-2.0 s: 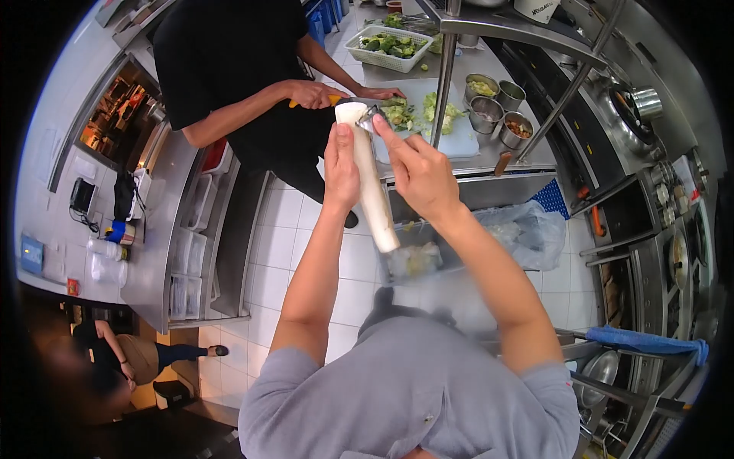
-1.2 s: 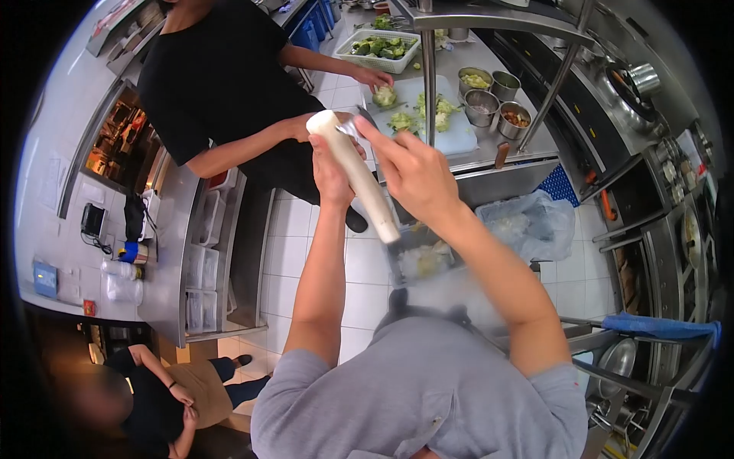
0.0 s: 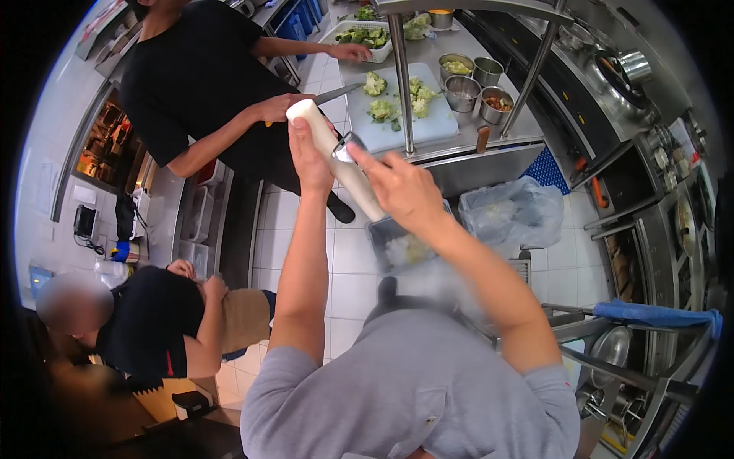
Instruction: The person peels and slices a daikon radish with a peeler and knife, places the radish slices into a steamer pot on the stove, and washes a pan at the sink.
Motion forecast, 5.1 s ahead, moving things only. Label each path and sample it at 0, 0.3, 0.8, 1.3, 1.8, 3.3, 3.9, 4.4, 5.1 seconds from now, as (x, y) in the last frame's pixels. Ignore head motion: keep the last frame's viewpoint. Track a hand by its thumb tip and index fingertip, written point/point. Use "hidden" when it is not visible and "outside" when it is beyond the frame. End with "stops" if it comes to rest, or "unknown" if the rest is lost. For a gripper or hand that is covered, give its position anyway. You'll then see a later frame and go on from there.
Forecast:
white daikon radish: (338, 161) (323, 167) (390, 269) (439, 349) (539, 434) (521, 408) (538, 403) (522, 411) (520, 408)
metal vegetable peeler: (346, 149) (406, 225) (465, 284) outside outside stops
chef's knife with orange handle: hidden hidden (533, 435) (533, 435) (533, 435) (536, 432) outside (507, 443) (504, 438)
left hand: (290, 120)/(316, 111) (274, 136)/(290, 125) (377, 224)/(383, 222) (457, 311)/(461, 315) (532, 437)/(552, 439) (512, 421)/(526, 421) (534, 414)/(552, 411) (517, 427)/(527, 428) (518, 426)/(528, 425)
right hand: (380, 183)/(357, 154) (422, 253)/(406, 230) (461, 293)/(469, 283) outside outside (514, 447)/(530, 445) outside outside (481, 457)/(483, 458)

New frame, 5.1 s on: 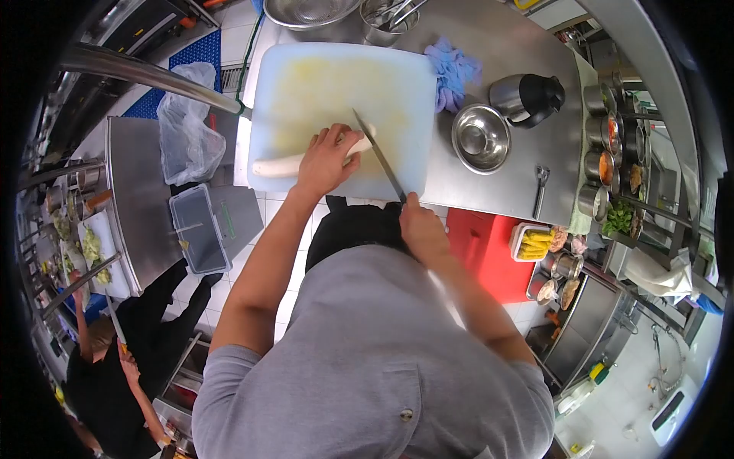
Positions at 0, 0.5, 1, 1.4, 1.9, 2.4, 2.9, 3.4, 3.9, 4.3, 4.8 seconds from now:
white daikon radish: (312, 160) (311, 164) (310, 164) (307, 163) (305, 166) (303, 168) (302, 167) (298, 168) (295, 170) stops
chef's knife with orange handle: (389, 170) (393, 180) (389, 176) (382, 174) (380, 180) (378, 184) (375, 180) (371, 179) (364, 183) (362, 190) (357, 191)
left hand: (356, 155)/(359, 138) (356, 153)/(357, 138) (350, 156)/(353, 139) (348, 156)/(351, 140) (344, 158)/(348, 142) (343, 159)/(345, 145) (335, 164)/(339, 148) (333, 163)/(335, 149) (329, 167)/(332, 153) (325, 167)/(330, 151) (320, 171)/(324, 154)
right hand: (408, 213)/(413, 209) (419, 227)/(424, 220) (416, 224)/(421, 218) (405, 217)/(410, 212) (403, 231)/(409, 225) (403, 234)/(409, 227) (401, 229)/(405, 223) (390, 226)/(396, 221) (380, 226)/(387, 224) (381, 243)/(387, 239) (378, 242)/(385, 240)

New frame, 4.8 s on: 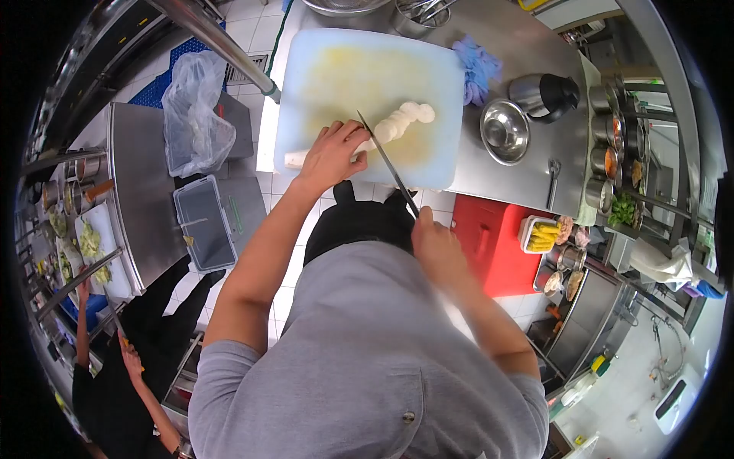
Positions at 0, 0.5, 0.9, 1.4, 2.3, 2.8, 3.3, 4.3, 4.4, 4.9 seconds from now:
white daikon radish: (329, 154) (329, 154) (328, 155) (328, 151) (324, 151) (321, 153) (317, 156) (309, 160) (312, 158) (315, 157)
chef's knife with orange handle: (397, 176) (397, 166) (391, 178) (393, 171) (383, 175) (381, 177) (375, 175) (370, 173) (371, 166) (374, 182)
left hand: (359, 155)/(365, 138) (352, 158)/(361, 139) (355, 158)/(363, 138) (351, 150)/(357, 131) (347, 151)/(352, 132) (344, 155)/(345, 137) (337, 156)/(341, 139) (328, 166)/(331, 146) (329, 164)/(331, 144) (332, 163)/(335, 141)
right hand: (419, 226)/(427, 224) (417, 213)/(425, 209) (410, 225)/(417, 220) (418, 220)/(427, 216) (404, 215)/(410, 211) (407, 226)/(414, 223) (404, 226)/(411, 221) (393, 206)/(399, 203) (396, 208)/(404, 205) (395, 223)/(402, 219)

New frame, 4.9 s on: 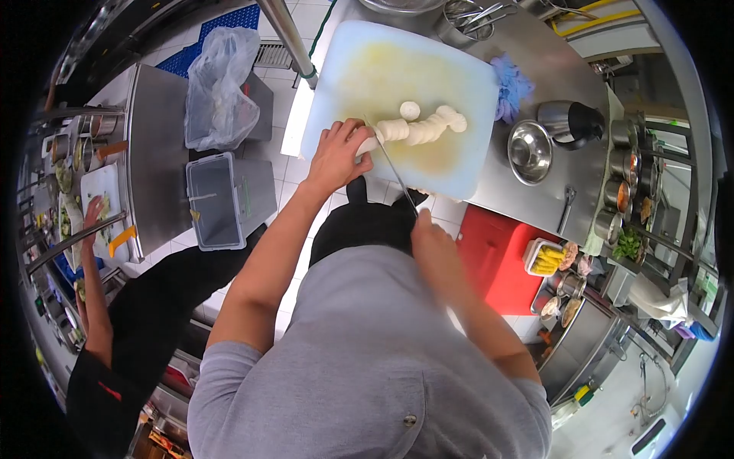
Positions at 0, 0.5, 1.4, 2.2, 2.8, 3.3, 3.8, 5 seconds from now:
chef's knife with orange handle: (400, 182) (401, 176) (398, 182) (395, 182) (395, 180) (394, 166) (392, 179) (384, 178)
left hand: (362, 156)/(369, 135) (364, 153)/(367, 133) (360, 158)/(361, 138) (357, 159)/(357, 140) (350, 166)/(353, 143) (348, 160)/(346, 141) (347, 160)/(345, 140) (339, 160)/(334, 143)
right hand: (416, 225)/(423, 223) (425, 226)/(432, 224) (424, 230)/(431, 229) (417, 227)/(425, 222) (424, 228)/(433, 224) (417, 208)/(427, 203) (412, 219)/(418, 212) (413, 222)/(422, 219)

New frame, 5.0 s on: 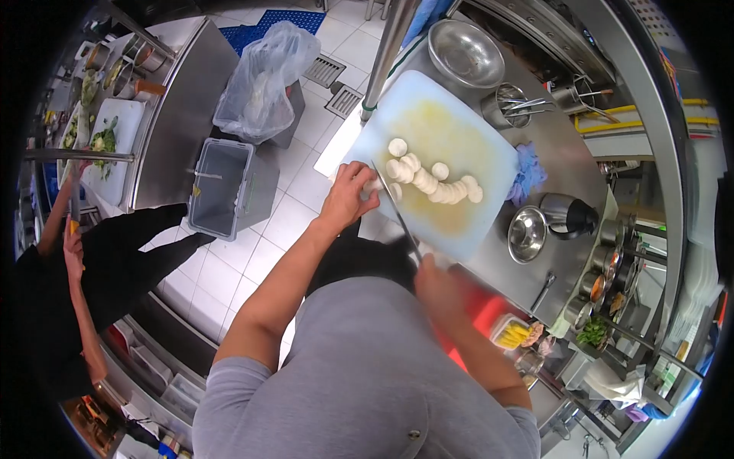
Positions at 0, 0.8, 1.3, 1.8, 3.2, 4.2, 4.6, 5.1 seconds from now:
chef's knife with orange handle: (404, 224) (401, 223) (398, 220) (398, 232) (486, 212) stops
bunch of round daikon slices: (430, 182) (430, 182) (430, 182) (430, 182) (427, 173) (529, 230) stops
left hand: (372, 195)/(374, 179) (371, 195)/(370, 183) (367, 197)/(368, 184) (367, 196)/(365, 185) (416, 180)/(428, 157) (544, 235)/(544, 230) (450, 205)/(453, 175) (404, 168)/(410, 146)
right hand: (419, 269)/(428, 269) (419, 270)/(426, 268) (411, 260)/(419, 259) (414, 272)/(422, 267) (428, 190)/(430, 163) (551, 253)/(551, 249) (504, 225)/(512, 207) (471, 203)/(471, 189)

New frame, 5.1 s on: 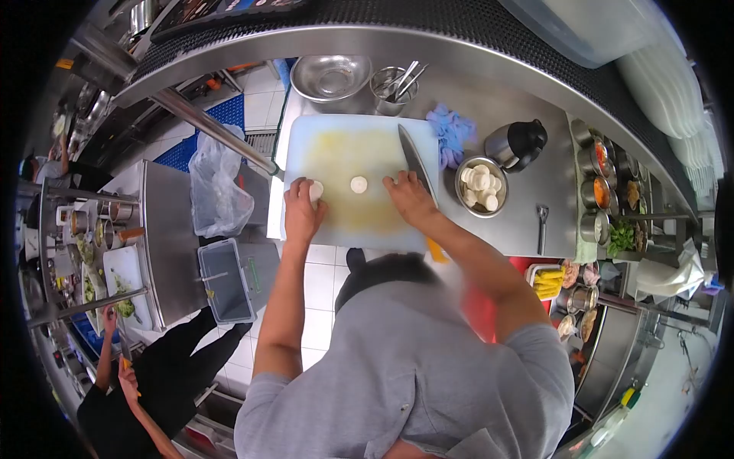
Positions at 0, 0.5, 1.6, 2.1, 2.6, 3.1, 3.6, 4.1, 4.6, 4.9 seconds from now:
small steel bowl: (482, 187) (482, 187) (489, 200) (398, 287) (230, 278) (219, 163) (246, 94) outside outside outside
bunch of round daikon slices: (481, 186) (481, 186) (491, 198) (398, 286) (231, 276) (217, 163) (244, 95) outside outside outside
left hand: (320, 203)/(313, 184) (344, 189)/(343, 172) (502, 226)/(504, 207) (395, 325)/(398, 312) (232, 291)/(220, 276) (196, 58)/(200, 47) outside outside outside outside
right hand: (398, 195)/(391, 183) (371, 199)/(364, 184) (493, 220)/(491, 226) (409, 312)/(407, 313) (252, 283)/(258, 288) (229, 172)/(232, 176) (250, 104)/(251, 103) (312, 3)/(312, 4) outside outside

